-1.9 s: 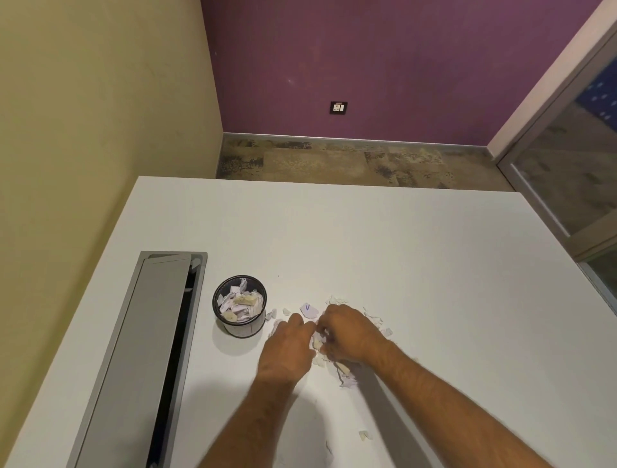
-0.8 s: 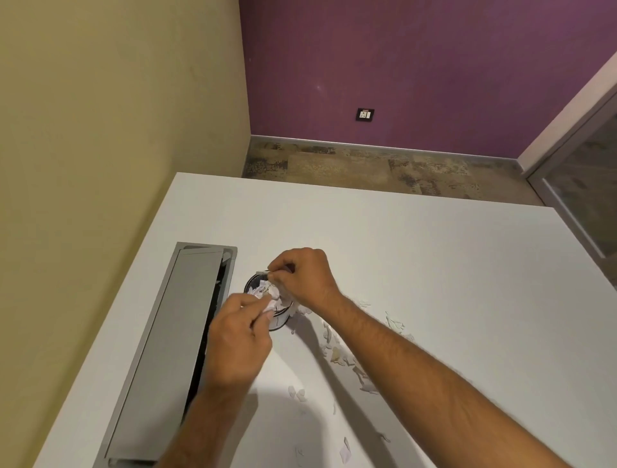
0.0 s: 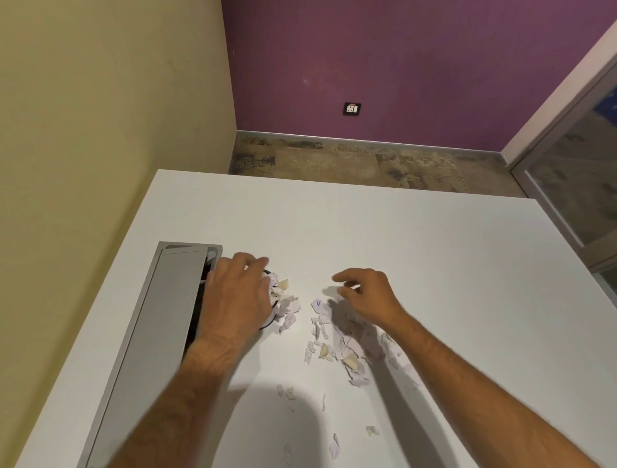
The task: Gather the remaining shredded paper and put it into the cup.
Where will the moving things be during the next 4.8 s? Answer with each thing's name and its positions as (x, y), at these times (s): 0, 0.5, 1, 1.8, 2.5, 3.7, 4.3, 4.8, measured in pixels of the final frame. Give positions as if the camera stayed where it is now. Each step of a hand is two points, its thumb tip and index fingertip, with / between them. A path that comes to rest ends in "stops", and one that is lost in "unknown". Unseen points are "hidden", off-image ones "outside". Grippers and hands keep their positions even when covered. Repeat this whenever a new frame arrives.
shredded paper scraps: (337, 343) (334, 343) (337, 339) (287, 309) (229, 315) (292, 315) (378, 341) (359, 347)
left hand: (262, 279)/(263, 264) (318, 363)/(332, 318) (317, 335)/(326, 322) (287, 355)/(298, 351) (214, 318)/(219, 306) (258, 289)/(264, 284) (253, 359)/(231, 336) (291, 426)/(278, 368)
right hand: (339, 289)/(332, 278) (345, 332)/(337, 323) (346, 313)/(344, 315) (271, 295)/(278, 286) (252, 296)/(253, 294) (309, 308)/(303, 308) (283, 355)/(287, 311) (310, 432)/(305, 378)

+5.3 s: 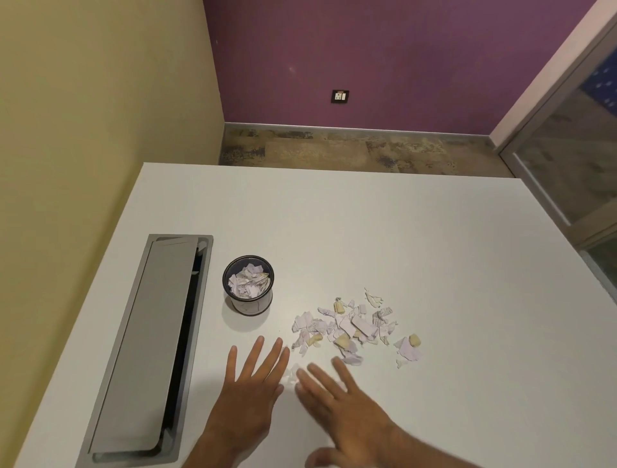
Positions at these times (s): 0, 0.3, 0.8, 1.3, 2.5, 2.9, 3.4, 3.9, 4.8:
shredded paper scraps: (349, 328) (350, 324) (349, 326) (325, 339) (337, 328) (326, 332) (324, 332) (326, 342) (245, 284)
left hand: (280, 386)/(282, 356) (304, 394)/(297, 341) (303, 349)/(316, 328) (300, 350)/(299, 362) (261, 268)/(258, 260) (291, 354)/(312, 323) (297, 356)/(322, 343) (315, 362)/(313, 367) (239, 303)/(239, 290)
right hand: (314, 455)/(307, 385) (335, 387)/(332, 350) (346, 362)/(343, 364) (339, 350)/(337, 343) (322, 280)/(316, 274) (351, 317)/(344, 310) (329, 325)/(326, 324) (340, 324)/(330, 324) (249, 268)/(245, 265)

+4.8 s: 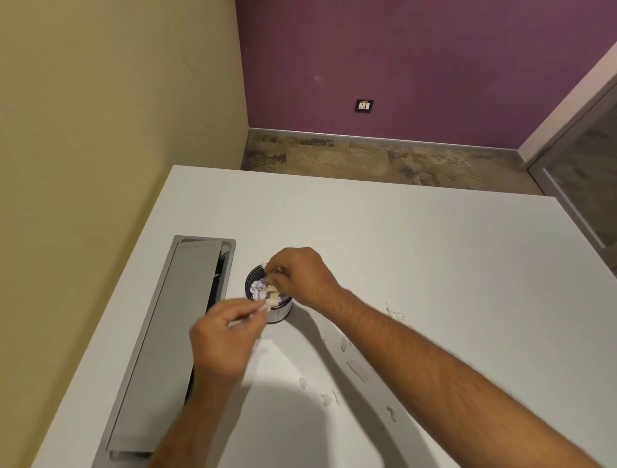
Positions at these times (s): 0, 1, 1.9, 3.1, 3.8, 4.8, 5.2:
shredded paper scraps: (269, 293) (380, 339) (363, 355) (278, 282) (402, 355) (355, 346) (283, 279)
left hand: (261, 311)/(262, 299) (364, 360)/(356, 310) (343, 359)/(344, 357) (265, 275)/(266, 268) (334, 347)/(323, 310) (307, 352)/(317, 348) (288, 371)/(303, 364)
right hand: (272, 276)/(268, 273) (385, 334)/(392, 312) (373, 334)/(366, 340) (319, 291)/(302, 263) (419, 372)/(430, 340) (363, 346)/(361, 341) (290, 281)/(284, 273)

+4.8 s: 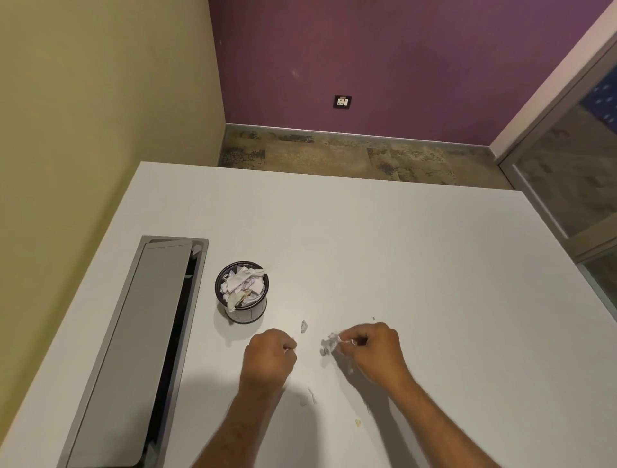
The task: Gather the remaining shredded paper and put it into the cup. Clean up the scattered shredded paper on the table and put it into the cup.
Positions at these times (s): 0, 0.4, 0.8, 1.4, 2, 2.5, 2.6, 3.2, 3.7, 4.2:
shredded paper scraps: (332, 343) (256, 278) (237, 289) (315, 367) (315, 367) (315, 367) (315, 367) (287, 378) (292, 368) (311, 368)
left hand: (283, 351)/(293, 347) (261, 373)/(277, 364) (225, 297)/(231, 289) (247, 286)/(252, 286) (248, 291)/(249, 291) (249, 277)/(259, 277) (228, 278)/(234, 267) (289, 412)/(258, 354) (288, 407)/(303, 366) (301, 419)/(278, 358)
right hand: (339, 343)/(336, 338) (261, 280)/(255, 272) (254, 291)/(234, 270) (366, 340)/(353, 326) (367, 357)/(354, 345) (329, 427)/(364, 382) (317, 429)/(359, 385) (282, 383)/(296, 329) (280, 334)/(273, 301) (335, 369)/(343, 323)

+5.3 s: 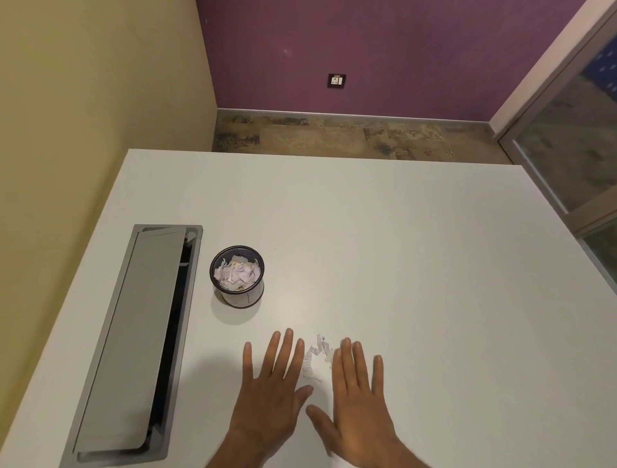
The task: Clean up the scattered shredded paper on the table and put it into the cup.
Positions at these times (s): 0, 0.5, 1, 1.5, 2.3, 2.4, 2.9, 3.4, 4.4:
shredded paper scraps: (319, 354) (314, 356) hidden hidden hidden (265, 352) (233, 268) (243, 272) (237, 273)
left hand: (309, 389)/(298, 347) (324, 390)/(310, 343) (299, 372)/(312, 363) (296, 404)/(301, 396) (271, 371)/(274, 362) (260, 359)/(262, 349) (228, 273)/(229, 263) (236, 272)/(237, 232) (264, 362)/(247, 328)
right hand: (305, 405)/(335, 356) (328, 368)/(312, 326) (329, 380)/(329, 373) (328, 377)/(333, 379) (321, 335)/(321, 342) (316, 333)/(321, 340) (278, 296)/(276, 290) (255, 270)/(241, 270) (322, 368)/(319, 361)

